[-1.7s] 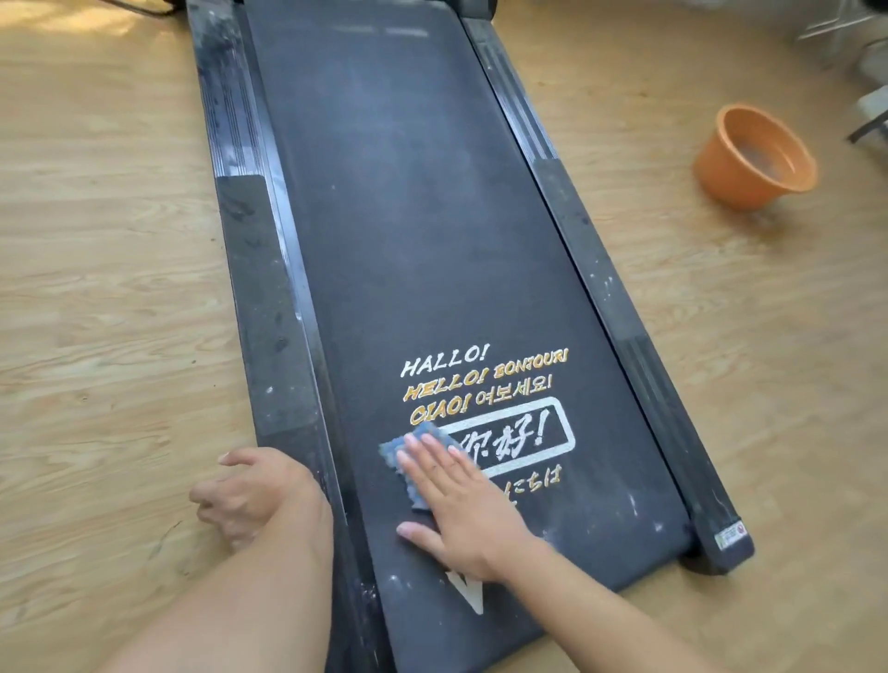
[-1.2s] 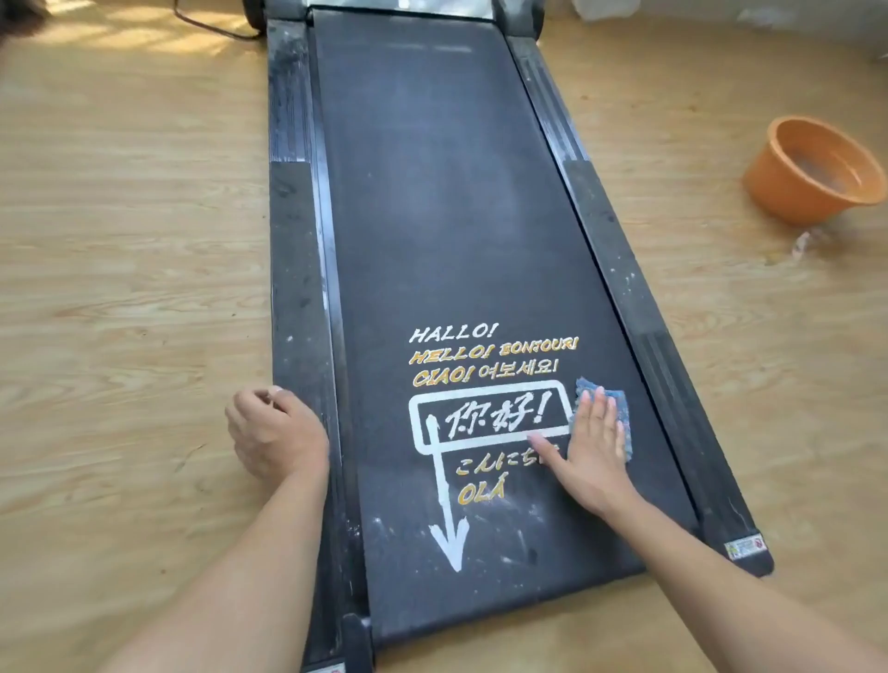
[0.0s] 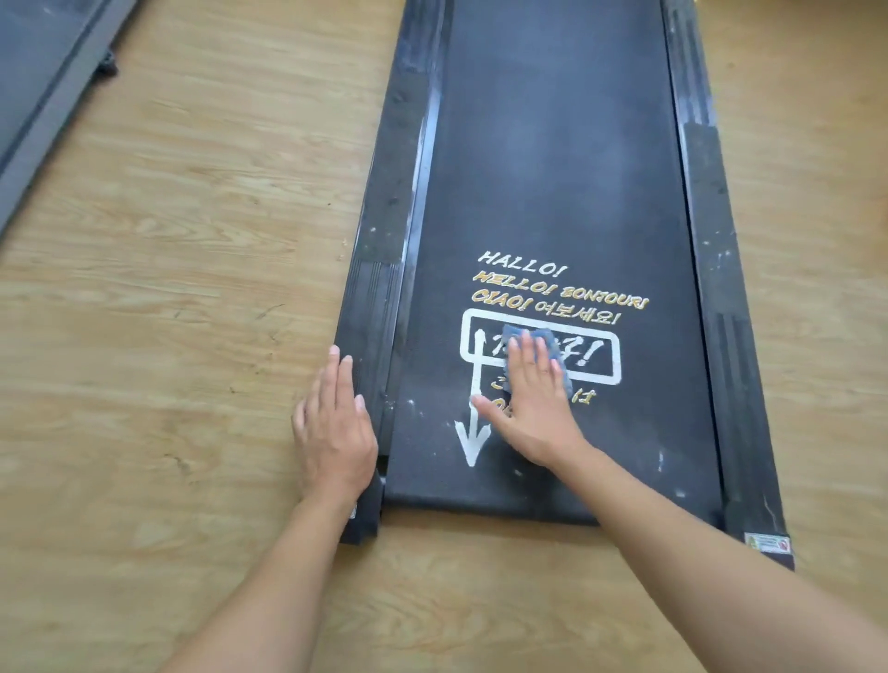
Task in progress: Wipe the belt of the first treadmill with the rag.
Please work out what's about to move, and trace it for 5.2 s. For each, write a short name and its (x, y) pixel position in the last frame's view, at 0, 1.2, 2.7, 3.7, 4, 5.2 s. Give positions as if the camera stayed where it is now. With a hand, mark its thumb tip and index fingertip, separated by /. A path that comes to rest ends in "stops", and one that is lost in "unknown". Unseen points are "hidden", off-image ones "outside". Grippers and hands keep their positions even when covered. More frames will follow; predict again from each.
blue patterned rag: (536, 359) (415, 351) (442, 430) (440, 427) (434, 410) (441, 454)
right hand: (478, 392)/(517, 337) (435, 357)/(418, 327) (474, 409)/(463, 382) (444, 419)/(445, 393) (444, 387)/(432, 343) (414, 500)/(423, 433)

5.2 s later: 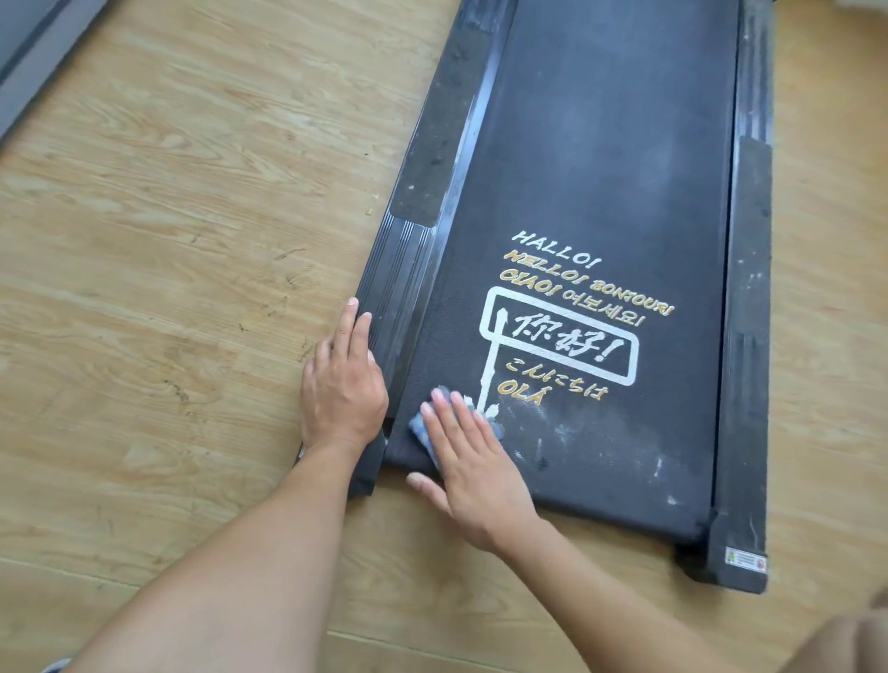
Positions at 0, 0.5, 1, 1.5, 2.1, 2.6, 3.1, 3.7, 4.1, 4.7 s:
blue patterned rag: (451, 429) (492, 451) (549, 364) (571, 326) (605, 378) (614, 452) (628, 510) (673, 513) (692, 435) (545, 338)
left hand: (364, 357)/(359, 317) (416, 382)/(423, 335) (419, 378)/(426, 333) (423, 376)/(428, 333) (417, 375)/(428, 335) (412, 374)/(426, 336) (411, 379)/(427, 339) stops
right hand: (416, 469)/(435, 405) (434, 471)/(484, 417) (494, 371)/(547, 340) (518, 326)/(571, 301) (549, 377)/(604, 351) (553, 447)/(614, 417) (569, 506)/(630, 479) (619, 493)/(680, 480) (644, 425)/(701, 406) (488, 339)/(540, 309)

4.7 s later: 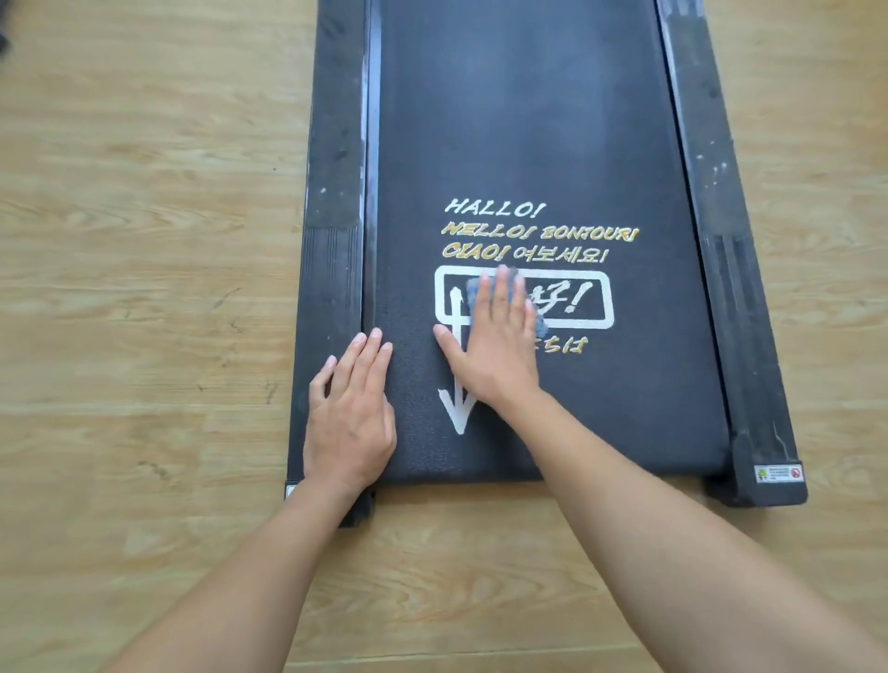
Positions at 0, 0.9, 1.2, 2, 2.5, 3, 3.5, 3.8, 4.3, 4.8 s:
blue patterned rag: (502, 304) (657, 332) (468, 294) (687, 339) (447, 368) (658, 396) (446, 420) (405, 396) (695, 393) (410, 419)
left hand: (375, 391)/(379, 343) (343, 390)/(334, 342) (340, 384)/(335, 338) (350, 398)/(328, 348) stops
right hand: (444, 323)/(491, 275) (596, 317)/(657, 300) (409, 312)/(457, 264) (638, 330)/(687, 311) (412, 397)/(439, 341) (598, 383)/(665, 370) (431, 456)/(434, 397) (378, 434)/(376, 380) (650, 396)/(699, 364) (370, 451)/(380, 398)

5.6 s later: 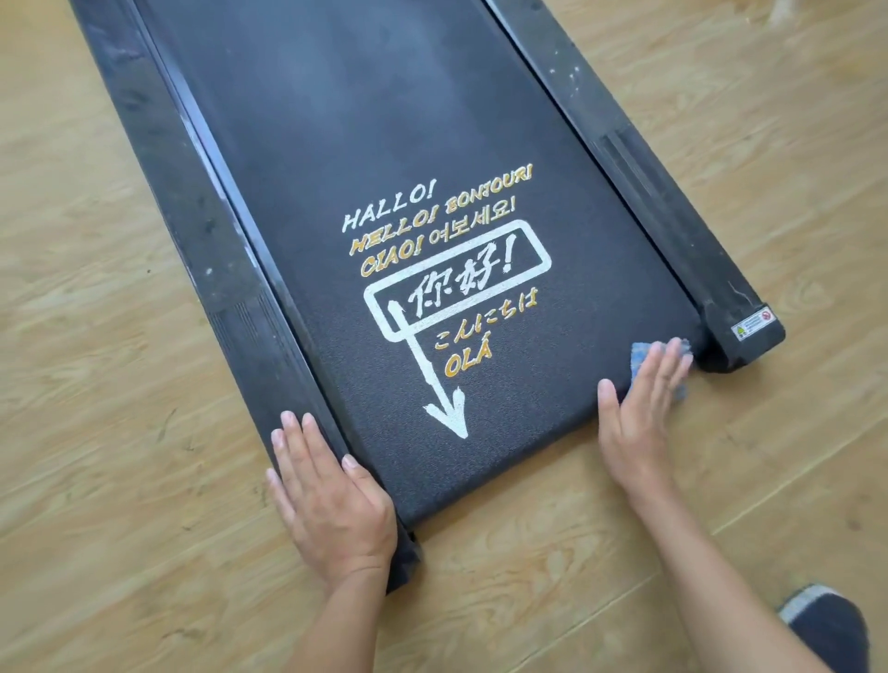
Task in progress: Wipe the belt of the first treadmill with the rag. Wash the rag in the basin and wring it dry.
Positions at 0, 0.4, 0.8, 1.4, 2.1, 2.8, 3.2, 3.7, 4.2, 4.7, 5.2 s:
blue patterned rag: (659, 369) (437, 477) (658, 307) (545, 429) hidden outside outside outside outside outside outside
left hand: (341, 464)/(297, 422) (335, 463)/(296, 423) (341, 465)/(300, 423) (340, 460)/(306, 417) outside unknown
right hand: (606, 378)/(659, 347) (398, 548)/(400, 472) (624, 333)/(641, 284) (570, 435)/(536, 388) unknown

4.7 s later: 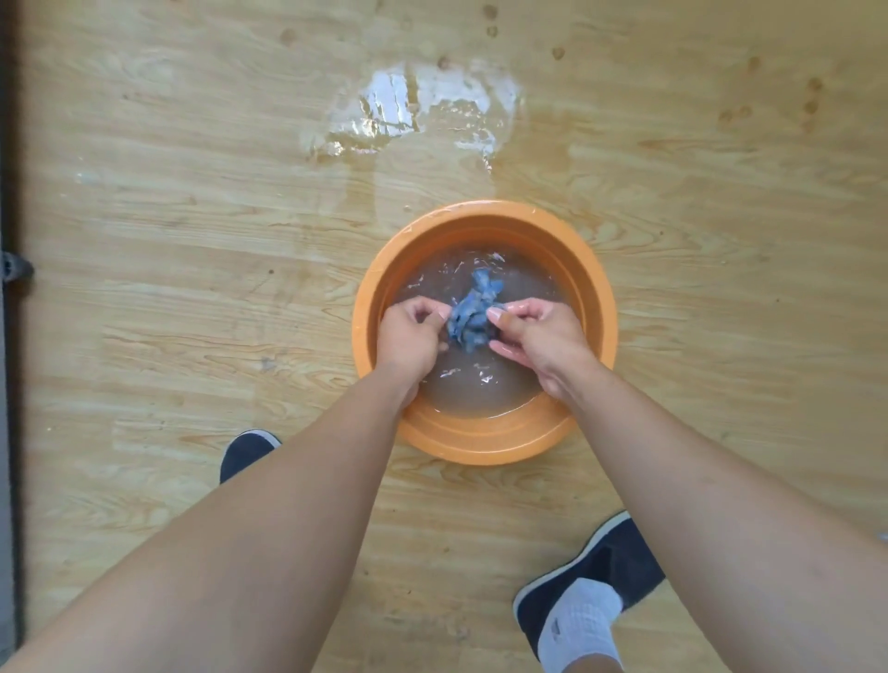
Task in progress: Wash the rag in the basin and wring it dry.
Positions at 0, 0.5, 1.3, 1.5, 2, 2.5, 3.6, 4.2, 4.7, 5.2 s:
blue patterned rag: (475, 311) (468, 326) (455, 320) (475, 350) (458, 315) (470, 323) (473, 326) (470, 338) (484, 334) (470, 323)
left hand: (437, 309)/(446, 315) (463, 304)/(448, 307) (436, 295)/(427, 279) (437, 326)/(432, 293) (449, 303)/(466, 310) (427, 308)/(401, 294) (449, 305)/(467, 311) (429, 313)/(436, 327) (468, 334)/(478, 330) (457, 316)/(446, 319)
right hand: (492, 313)/(500, 311) (483, 324)/(490, 322) (460, 329)/(469, 343) (505, 320)/(504, 328) (466, 300)/(466, 324) (498, 288)/(501, 308) (458, 312)/(475, 328) (506, 312)/(502, 312) (471, 324)/(476, 340) (497, 283)/(510, 291)

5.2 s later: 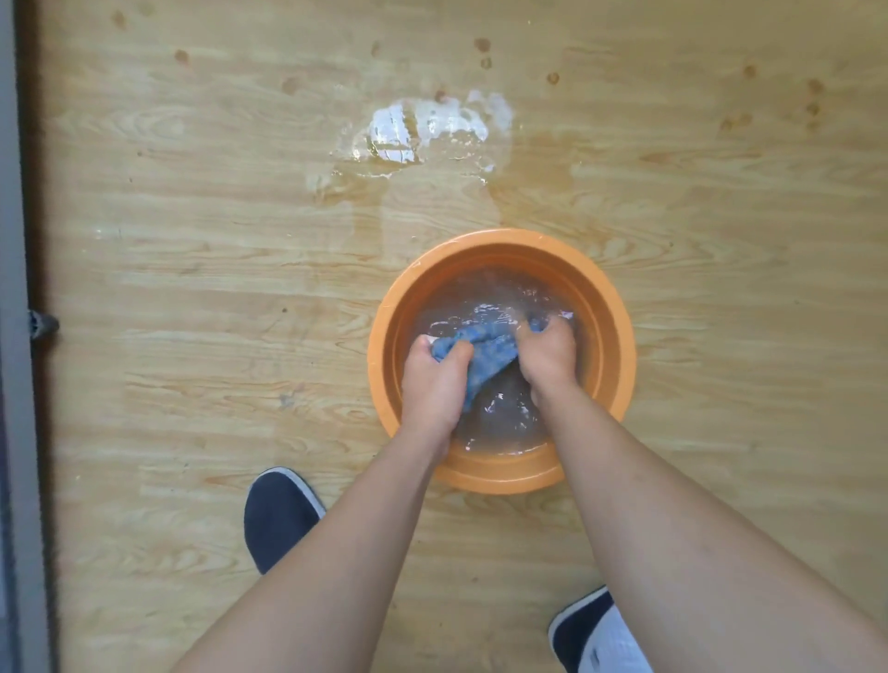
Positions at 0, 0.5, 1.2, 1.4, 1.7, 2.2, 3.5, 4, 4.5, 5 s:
blue patterned rag: (484, 352) (485, 388) (496, 349) (499, 352) (498, 339) (481, 332) (499, 368) (498, 357) (495, 378) (542, 402)
left hand: (472, 348)/(461, 352) (440, 385)/(453, 384) (463, 347)/(451, 359) (475, 319)/(461, 353) (479, 307)/(464, 308) (472, 315)/(484, 324) (486, 341)/(491, 379) (490, 347)/(495, 349) (504, 338)/(498, 348) (520, 427)/(537, 409)
right hand: (508, 310)/(522, 316) (564, 389)/(560, 339) (512, 353)/(524, 359) (511, 369)/(522, 366) (535, 353)/(536, 331) (471, 325)/(480, 339) (495, 342)/(492, 342) (480, 341)/(487, 367) (485, 335)/(492, 328) (554, 383)/(513, 365)

